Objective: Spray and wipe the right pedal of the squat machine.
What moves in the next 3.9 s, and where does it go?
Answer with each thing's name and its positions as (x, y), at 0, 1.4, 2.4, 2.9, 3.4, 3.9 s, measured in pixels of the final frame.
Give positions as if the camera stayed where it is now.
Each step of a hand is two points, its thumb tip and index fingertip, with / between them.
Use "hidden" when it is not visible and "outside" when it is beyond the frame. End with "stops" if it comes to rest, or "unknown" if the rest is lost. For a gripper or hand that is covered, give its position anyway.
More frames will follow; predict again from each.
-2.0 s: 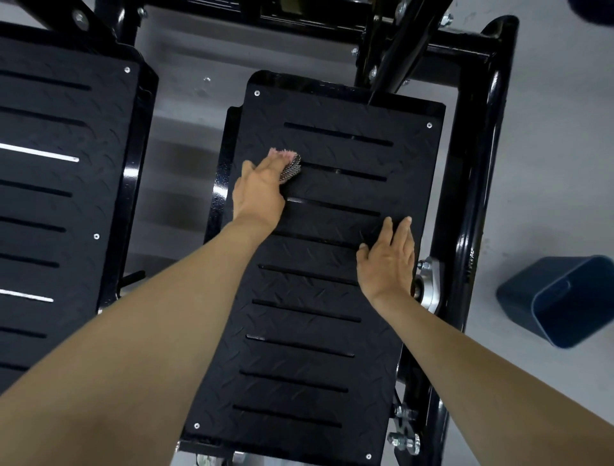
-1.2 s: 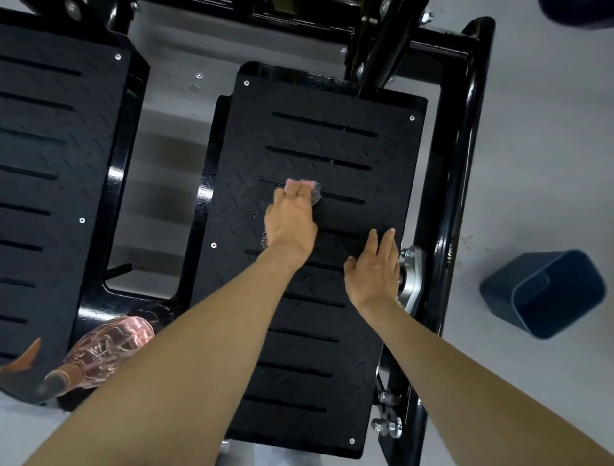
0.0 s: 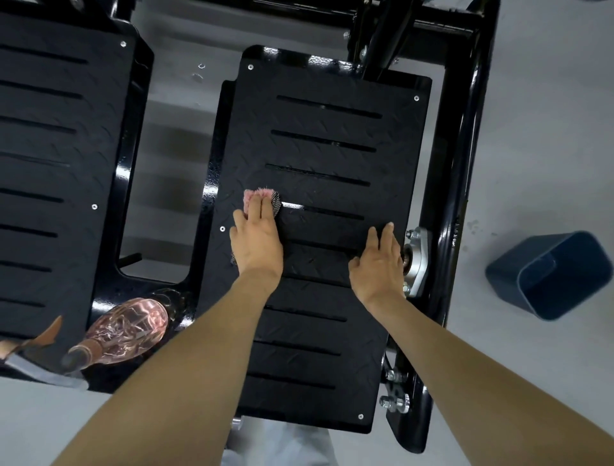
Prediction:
pink cleaning sponge with mesh backing: (260, 207) (260, 209) (361, 262) (297, 253) (253, 251) (248, 283)
left hand: (259, 235)/(261, 191) (236, 231)/(267, 191) (356, 272)/(383, 241) (288, 259)/(321, 233) (236, 277)/(256, 235) (235, 306)/(255, 267)
right hand: (357, 255)/(379, 223) (335, 276)/(353, 241) (347, 305)/(378, 274) (348, 310)/(370, 275) (324, 322)/(347, 288) (330, 329)/(353, 295)

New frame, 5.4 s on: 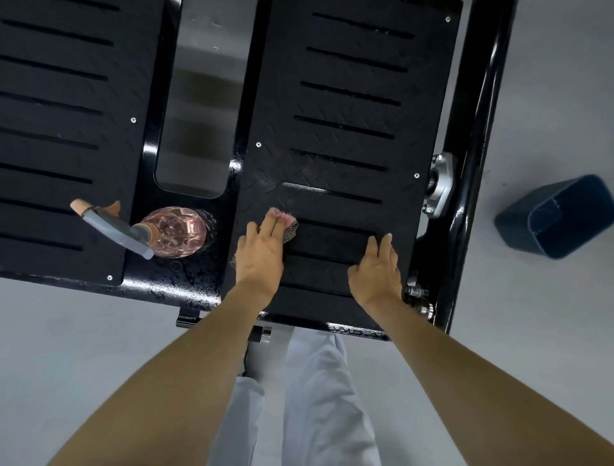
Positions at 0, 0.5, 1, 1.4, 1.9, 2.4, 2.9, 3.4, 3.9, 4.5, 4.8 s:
pink cleaning sponge with mesh backing: (275, 229) (346, 241) (333, 236) (279, 228) (269, 254) (354, 276) (310, 269) (261, 278) (290, 296) (336, 306) (282, 293)
left hand: (265, 250)/(279, 210) (345, 250)/(360, 220) (315, 247)/(354, 220) (262, 253)/(283, 212) (253, 275)/(280, 237) (354, 283)/(361, 257) (296, 279)/(326, 246) (252, 302)/(259, 266) (293, 305)/(288, 279) (324, 318)/(352, 286) (265, 319)/(289, 276)
right hand: (356, 264)/(377, 233) (362, 275)/(386, 245) (374, 276)/(386, 247) (358, 289)/(368, 270) (344, 302)/(364, 273) (358, 318)/(380, 282) (366, 323)/(381, 288) (351, 328)/(364, 294) (367, 333)/(381, 297) (386, 344)/(394, 304) (371, 344)/(378, 306)

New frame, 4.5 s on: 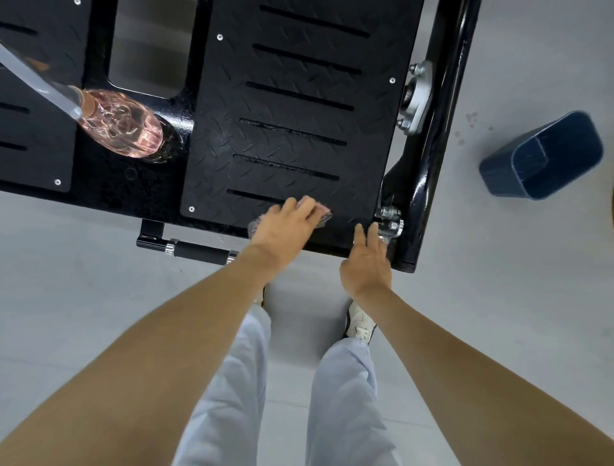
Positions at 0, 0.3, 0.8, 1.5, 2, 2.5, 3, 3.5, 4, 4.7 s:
pink cleaning sponge with mesh backing: (302, 218) (245, 204) (183, 212) (364, 253) (347, 252) (360, 188) (370, 110) outside outside (404, 51)
left hand: (289, 230)/(319, 198) (227, 230)/(253, 186) (201, 243)/(179, 207) (361, 267)/(365, 243) (342, 264)/(365, 249) (353, 196)/(382, 189) (364, 122)/(393, 114) outside outside (419, 70)/(443, 29)
right hand: (353, 258)/(363, 219) (337, 257)/(347, 221) (331, 258)/(344, 223) (373, 260)/(378, 235) (399, 253)/(398, 236) (419, 214)/(416, 190) (418, 103)/(420, 82) (463, 40)/outside (467, 36)/outside (468, 72)/(463, 21)

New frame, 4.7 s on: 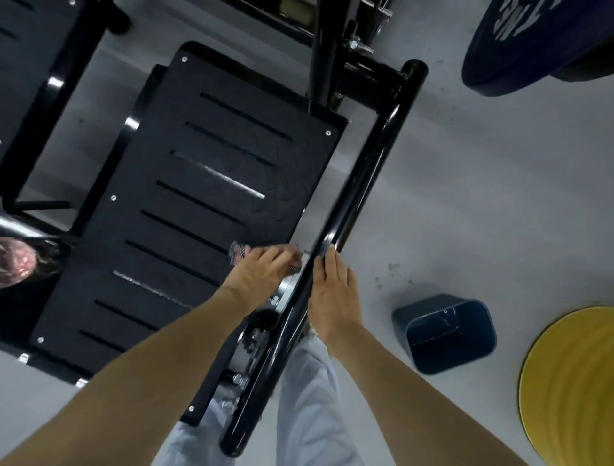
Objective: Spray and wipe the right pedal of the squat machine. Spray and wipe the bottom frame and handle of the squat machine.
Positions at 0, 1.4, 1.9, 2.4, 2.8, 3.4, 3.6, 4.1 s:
pink cleaning sponge with mesh backing: (264, 257) (119, 405) (68, 372) (85, 360) (130, 359) (202, 309) (238, 330) (361, 312)
pink spray bottle with grey trigger head: (14, 262) (14, 262) (14, 262) outside (37, 246) (226, 250) (288, 266) (395, 228)
left hand: (275, 275)/(305, 246) (77, 428)/(126, 381) outside outside outside (133, 213)/(95, 260) (264, 296)/(262, 251) (462, 208)/(449, 137)
right hand: (314, 292)/(319, 246) (111, 390)/(124, 385) (49, 358)/(64, 343) (42, 328)/(105, 327) (104, 342)/(150, 320) (268, 263)/(228, 254) (294, 265)/(260, 255) (407, 226)/(370, 244)

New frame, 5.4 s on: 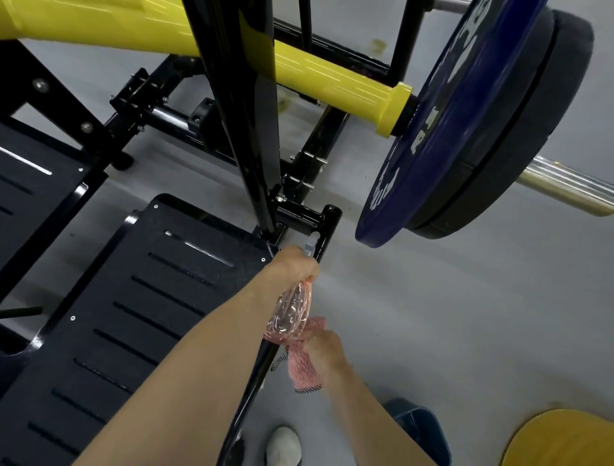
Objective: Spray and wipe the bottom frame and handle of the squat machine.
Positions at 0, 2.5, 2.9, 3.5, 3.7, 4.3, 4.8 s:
pink cleaning sponge with mesh backing: (305, 358) outside outside outside outside (265, 358) (294, 219)
pink spray bottle with grey trigger head: (290, 305) outside outside outside stops
left hand: (306, 279)/(306, 271) outside unknown
right hand: (307, 340)/(298, 339) outside unknown

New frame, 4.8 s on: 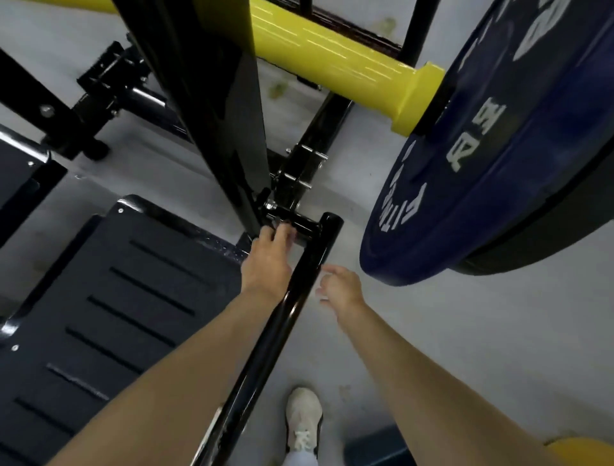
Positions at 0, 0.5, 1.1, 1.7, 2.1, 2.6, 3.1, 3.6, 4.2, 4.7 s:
pink cleaning sponge with mesh backing: (285, 233) (276, 206) (326, 221) (327, 234) (309, 279) (300, 288) (220, 452) outside outside outside
left hand: (287, 252)/(290, 231) (275, 233)/(290, 206) (316, 247)/(345, 221) (314, 253)/(337, 250) (286, 291)/(320, 282) (293, 305)/(322, 294) outside/(244, 460) outside outside outside
right hand: (324, 283)/(319, 267) (325, 268)/(338, 238) (346, 268)/(339, 261) (342, 303)/(332, 290) (345, 306)/(342, 293) (326, 321)/(329, 297) (272, 419)/(257, 356) outside outside outside

